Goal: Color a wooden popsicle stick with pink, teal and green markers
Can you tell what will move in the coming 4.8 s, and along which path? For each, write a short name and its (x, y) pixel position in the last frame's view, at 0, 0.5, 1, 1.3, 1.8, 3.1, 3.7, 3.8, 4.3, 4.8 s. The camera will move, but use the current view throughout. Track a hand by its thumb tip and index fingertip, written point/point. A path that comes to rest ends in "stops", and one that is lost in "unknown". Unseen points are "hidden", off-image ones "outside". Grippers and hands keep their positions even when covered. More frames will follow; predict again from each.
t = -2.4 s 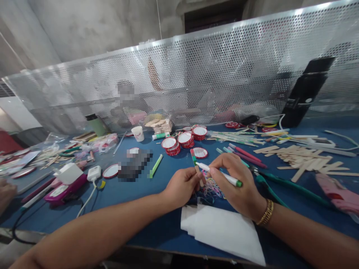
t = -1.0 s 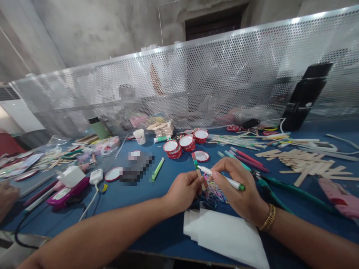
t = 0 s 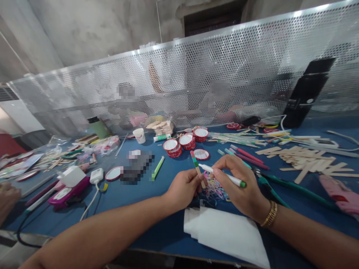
white marker with green end: (222, 174) (220, 176) (222, 175) (222, 175) (220, 176) (222, 173) (220, 167) (220, 167) (221, 170) (219, 171)
left hand: (206, 173)/(203, 187) (205, 173)/(202, 187) (205, 173)/(203, 186) (205, 172)/(202, 186) (205, 172)/(202, 185) (207, 171)/(202, 185) (208, 169)/(202, 183) (207, 169)/(201, 183) (204, 166)/(203, 179) (205, 166)/(202, 177)
right hand: (217, 170)/(217, 177) (215, 170)/(216, 178) (216, 169)/(216, 177) (216, 169)/(216, 177) (215, 170)/(215, 177) (215, 168)/(216, 175) (211, 167)/(205, 165) (210, 167)/(205, 165) (215, 169)/(212, 163) (211, 173)/(205, 172)

